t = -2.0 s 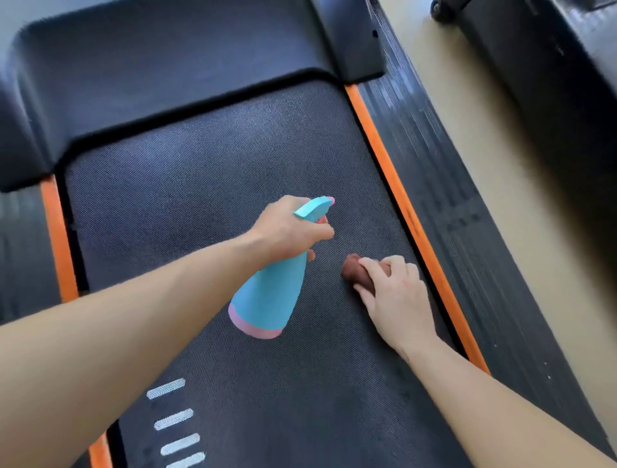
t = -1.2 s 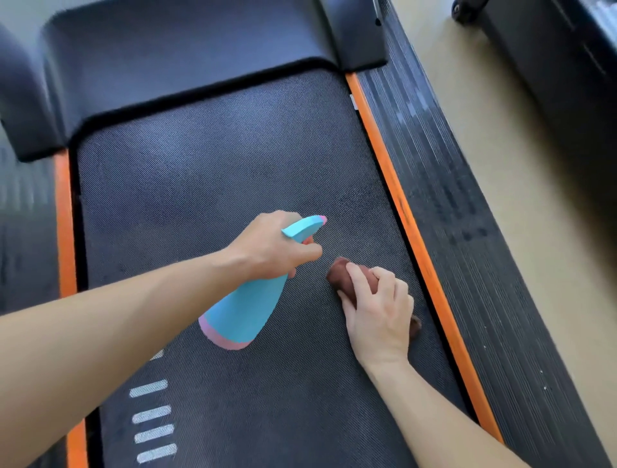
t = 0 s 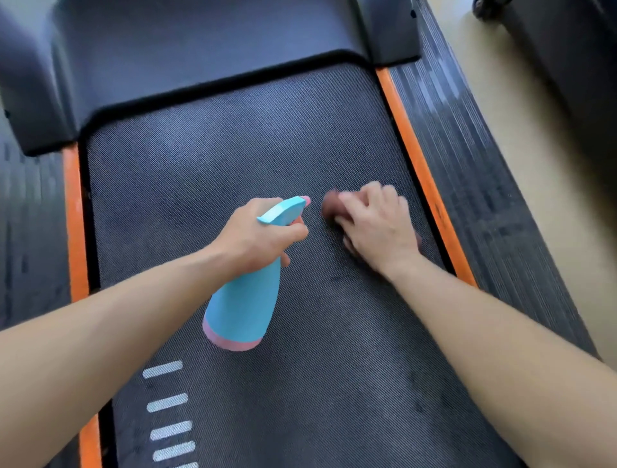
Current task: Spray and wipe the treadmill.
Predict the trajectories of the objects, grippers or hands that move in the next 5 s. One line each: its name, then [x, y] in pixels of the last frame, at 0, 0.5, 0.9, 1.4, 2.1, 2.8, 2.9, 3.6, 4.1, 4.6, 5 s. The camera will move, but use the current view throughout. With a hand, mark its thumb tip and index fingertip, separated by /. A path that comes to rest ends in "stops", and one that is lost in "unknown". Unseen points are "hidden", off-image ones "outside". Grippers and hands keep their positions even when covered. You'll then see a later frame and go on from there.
blue spray bottle with pink trim: [251, 284] [236, 290] [247, 287] [254, 298] [302, 260] [276, 256] [278, 258] [262, 285] [205, 378] [211, 427] [220, 420]
brown cleaning cloth: [340, 206] [350, 267] [368, 206] [363, 189] [377, 270] [401, 195] [410, 220] [363, 266] [339, 289] [347, 307] [352, 322]
left hand: [304, 229]/[295, 230] [295, 238]/[286, 239] [298, 233]/[290, 235] [309, 245]/[302, 247] [359, 216]/[350, 219] [329, 201]/[323, 205] [336, 203]/[326, 206] [324, 230]/[313, 233] [271, 307]/[258, 308] [264, 344]/[253, 349] [274, 331]/[255, 346]
right hand: [341, 215]/[351, 199] [348, 275]/[360, 257] [361, 217]/[377, 205] [358, 199]/[373, 187] [374, 285]/[387, 262] [399, 207]/[417, 207] [410, 235]/[428, 239] [365, 279]/[377, 261] [338, 302]/[353, 285] [348, 325]/[358, 299] [349, 341]/[362, 314]

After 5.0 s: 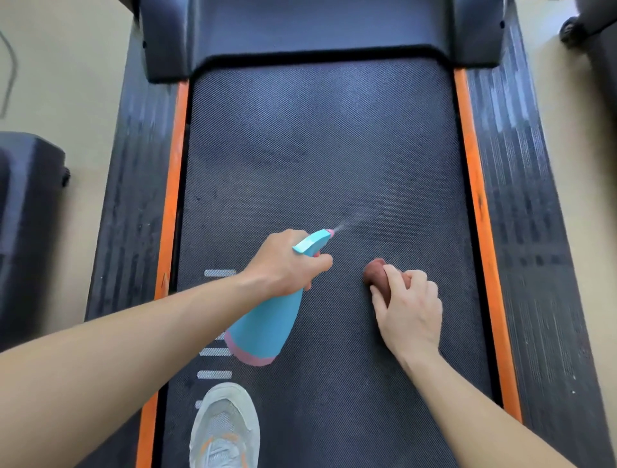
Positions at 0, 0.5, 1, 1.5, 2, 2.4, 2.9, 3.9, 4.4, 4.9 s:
blue spray bottle with pink trim: [272, 307] [234, 318] [224, 286] [226, 283] [219, 289] [226, 285] [238, 278] [281, 257] [258, 248] [242, 261]
brown cleaning cloth: [381, 277] [373, 268] [352, 210] [349, 184] [328, 170] [315, 209] [310, 244] [391, 236] [393, 150] [341, 160]
left hand: [325, 256]/[309, 261] [285, 265]/[268, 271] [270, 232]/[265, 238] [267, 230]/[261, 234] [259, 235]/[254, 239] [269, 232]/[262, 236] [278, 226]/[273, 229] [329, 215]/[321, 221] [303, 205]/[297, 209] [286, 218]/[279, 222]
right hand: [375, 291]/[391, 273] [366, 280]/[383, 260] [344, 217]/[363, 211] [341, 188]/[360, 183] [320, 175]/[338, 168] [309, 215]/[323, 203] [307, 251]/[321, 239] [392, 248]/[404, 216] [391, 157]/[403, 144] [337, 163]/[349, 151]

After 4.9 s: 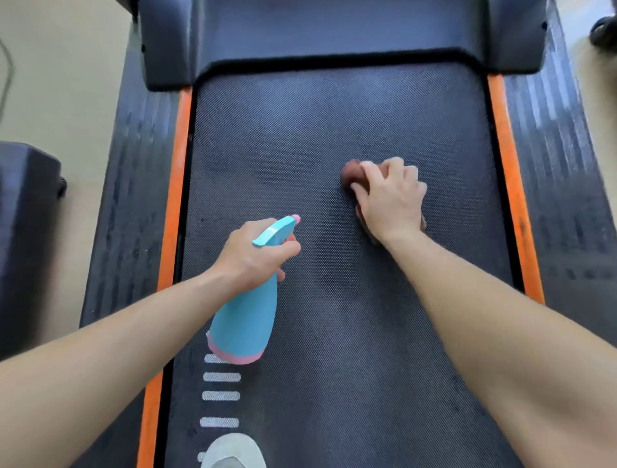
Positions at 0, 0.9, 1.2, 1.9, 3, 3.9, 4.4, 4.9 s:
blue spray bottle with pink trim: [250, 300] [217, 347] [210, 362] [175, 367] [164, 358] [220, 318] [227, 276] [198, 285]
brown cleaning cloth: [359, 178] [329, 291] [328, 291] [314, 230] [264, 273] [323, 259] [354, 163] [312, 160]
left hand: [300, 249]/[291, 252] [264, 282]/[256, 286] [256, 290]/[246, 297] [206, 293]/[204, 299] [202, 283]/[202, 291] [272, 256]/[267, 260] [275, 221]/[270, 228] [241, 227]/[244, 233]
right hand: [355, 181]/[367, 168] [332, 302]/[338, 282] [330, 301]/[338, 280] [313, 240]/[325, 220] [263, 282]/[272, 262] [323, 268]/[332, 250] [348, 171]/[364, 160] [307, 169]/[318, 156]

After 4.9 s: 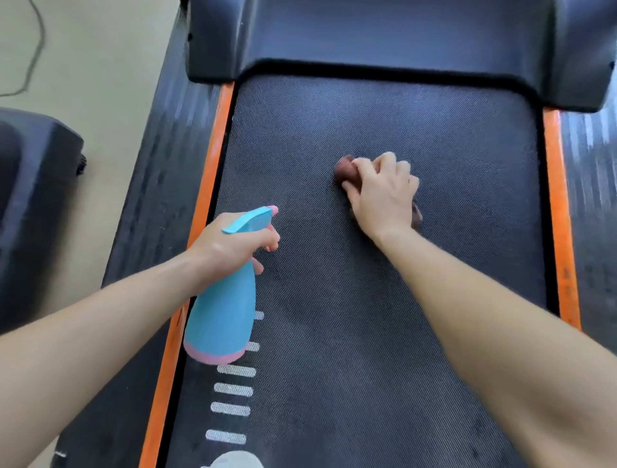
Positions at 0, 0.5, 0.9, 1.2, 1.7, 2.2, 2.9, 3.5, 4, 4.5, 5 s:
blue spray bottle with pink trim: [226, 294] [193, 321] [188, 360] [180, 375] [170, 367] [158, 350] [144, 335] [137, 342] [149, 336] [149, 343] [141, 337]
brown cleaning cloth: [351, 174] [306, 176] [290, 277] [290, 279] [293, 283] [266, 159] [231, 190] [237, 161] [234, 194] [232, 236] [216, 284]
left hand: [278, 239]/[277, 244] [242, 260]/[244, 261] [234, 290]/[231, 295] [211, 298]/[211, 302] [195, 288]/[197, 294] [193, 271]/[193, 277] [169, 254]/[179, 254] [167, 263]/[175, 266] [179, 258]/[182, 264] [183, 266]/[191, 272] [177, 258]/[175, 258]
right hand: [345, 183]/[358, 170] [302, 186]/[313, 171] [297, 292]/[305, 274] [296, 295]/[304, 276] [294, 295]/[303, 276] [260, 162]/[274, 148] [230, 197]/[239, 184] [234, 165]/[242, 150] [234, 201]/[240, 183] [239, 244]/[242, 225] [223, 299]/[220, 278]

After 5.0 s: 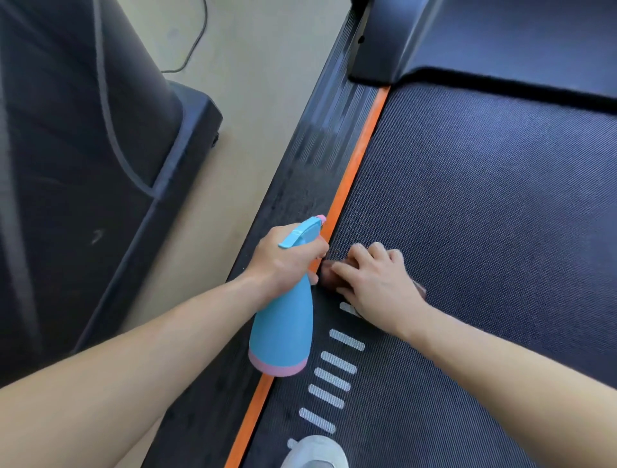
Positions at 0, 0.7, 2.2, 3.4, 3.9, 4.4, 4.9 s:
blue spray bottle with pink trim: [285, 307] [290, 322] [295, 423] [278, 454] [254, 456] [260, 412] [253, 417]
brown cleaning cloth: [335, 275] [345, 268] [392, 320] [389, 371] [384, 294] [321, 348] [310, 341]
left hand: [325, 244]/[327, 244] [327, 257]/[328, 253] [343, 353]/[338, 353] [318, 383]/[315, 372] [287, 374]/[288, 372] [290, 341]/[289, 345] [287, 341]/[287, 342]
right hand: [340, 291]/[340, 271] [353, 279]/[354, 257] [395, 335]/[403, 312] [390, 390]/[400, 365] [380, 302]/[396, 279] [323, 365]/[333, 342] [318, 352]/[322, 331]

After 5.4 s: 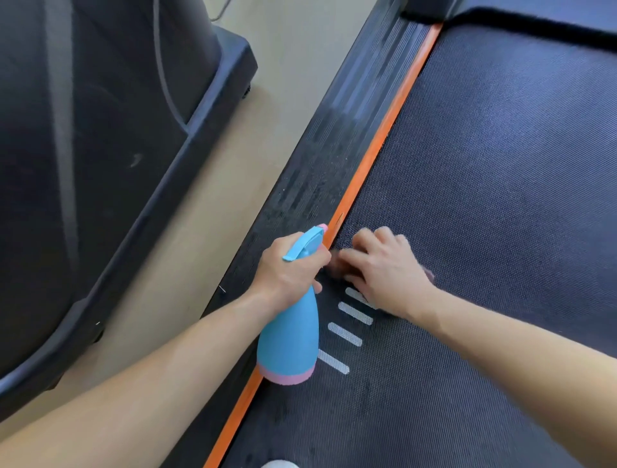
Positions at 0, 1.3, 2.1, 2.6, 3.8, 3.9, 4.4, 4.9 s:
blue spray bottle with pink trim: [291, 316] [293, 300] [293, 299] [284, 297] [301, 306] [308, 310] [351, 337] [347, 363]
brown cleaning cloth: [343, 265] [373, 248] [359, 221] [357, 253] [368, 215] [378, 244] [465, 255] [466, 310]
left hand: [330, 251]/[324, 258] [325, 235]/[326, 235] [331, 234]/[330, 239] [320, 232]/[320, 237] [344, 246]/[342, 250] [353, 250]/[353, 251] [408, 285]/[401, 286] [403, 307]/[387, 311]
right hand: [347, 277]/[346, 256] [357, 280]/[367, 254] [353, 247]/[357, 227] [349, 281]/[362, 250] [367, 230]/[380, 213] [375, 261]/[385, 241] [460, 270]/[473, 249] [461, 328]/[472, 303]

